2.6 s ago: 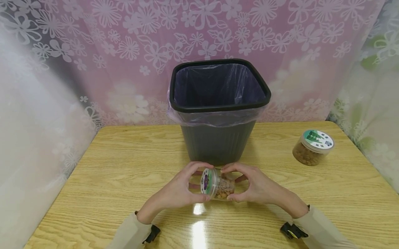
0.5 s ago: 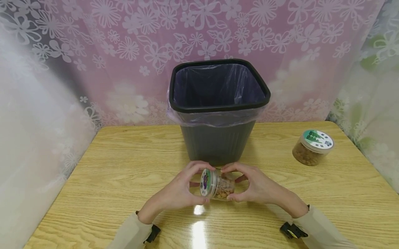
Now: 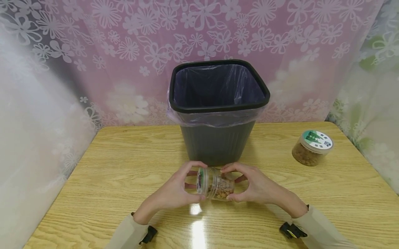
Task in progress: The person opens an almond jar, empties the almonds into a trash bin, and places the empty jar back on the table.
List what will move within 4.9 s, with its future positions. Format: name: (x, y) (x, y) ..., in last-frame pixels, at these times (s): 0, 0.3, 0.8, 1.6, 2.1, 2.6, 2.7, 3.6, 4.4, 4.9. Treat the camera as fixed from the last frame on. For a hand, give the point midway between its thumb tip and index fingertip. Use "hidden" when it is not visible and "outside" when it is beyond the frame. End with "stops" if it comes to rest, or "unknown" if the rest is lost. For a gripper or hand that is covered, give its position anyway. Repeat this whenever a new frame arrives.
small clear plastic jar: (219, 185) (218, 186) (217, 187) (218, 185) (219, 185) (222, 185) (222, 184) (239, 179) (267, 161) (276, 151)
round jar lid with white underside: (202, 181) (194, 179) (183, 177) (169, 177) stops
left hand: (210, 181) (200, 178) (191, 175) (170, 174) (167, 164) (167, 154) (167, 154) (171, 147) (173, 141) (177, 136)
right hand: (228, 185) (228, 185) (228, 185) (228, 184) (229, 185) (227, 183) (227, 184) (246, 180) (276, 162) (287, 154)

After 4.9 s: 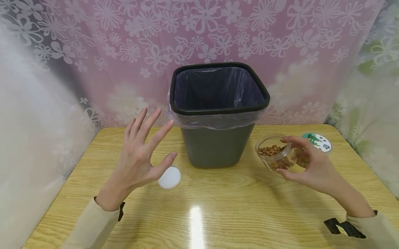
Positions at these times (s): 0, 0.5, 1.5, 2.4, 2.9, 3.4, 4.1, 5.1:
small clear plastic jar: (276, 154) (290, 138) (305, 97) (288, 67) (274, 61) (268, 58) (267, 56) (263, 56)
left hand: (178, 137) (192, 129) (213, 121) (221, 123) stops
right hand: (286, 156) (301, 140) (318, 99) (290, 73) (278, 72) (271, 67) (266, 66) (263, 67)

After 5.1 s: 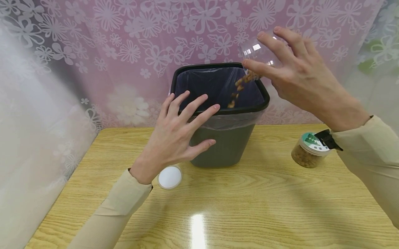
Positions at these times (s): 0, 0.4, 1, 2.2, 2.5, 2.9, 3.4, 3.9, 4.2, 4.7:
small clear plastic jar: (262, 57) (261, 57) (255, 58) (257, 63) (267, 60) (282, 59) (291, 65) (300, 78) (302, 87) (304, 102)
left hand: (221, 125) (221, 125) (221, 125) (220, 125) (220, 124) (215, 127) (198, 138) (190, 146) (188, 151) (186, 158)
right hand: (262, 67) (264, 70) (261, 76) (263, 80) (272, 73) (283, 69) (296, 74) (309, 89) (312, 100) (313, 111)

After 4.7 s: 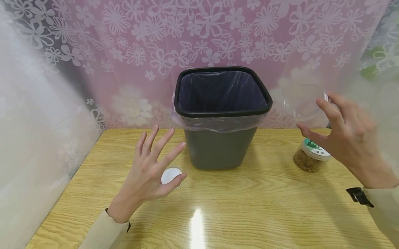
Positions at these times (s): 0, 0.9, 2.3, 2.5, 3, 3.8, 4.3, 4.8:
small clear plastic jar: (306, 106) (298, 129) (281, 153) (277, 156) (269, 161) (248, 170) (237, 176) (229, 180)
left hand: (189, 159) (188, 170) (190, 179) (189, 179) (186, 176) (175, 170) (166, 166) (162, 165)
right hand: (315, 114) (306, 135) (290, 159) (287, 162) (279, 167) (259, 173) (247, 179) (239, 182)

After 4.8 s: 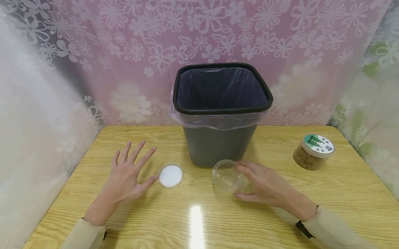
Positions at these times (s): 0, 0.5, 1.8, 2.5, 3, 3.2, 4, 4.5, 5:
small clear plastic jar: (229, 178) (219, 179) (190, 179) (185, 178) stops
left hand: (161, 163) (158, 162) (150, 159) (149, 159) (152, 163) (157, 165) (175, 174) (184, 178) (192, 181)
right hand: (239, 180) (229, 181) (200, 178) (191, 179) (198, 183) (203, 187) (227, 190) (236, 186) (247, 179)

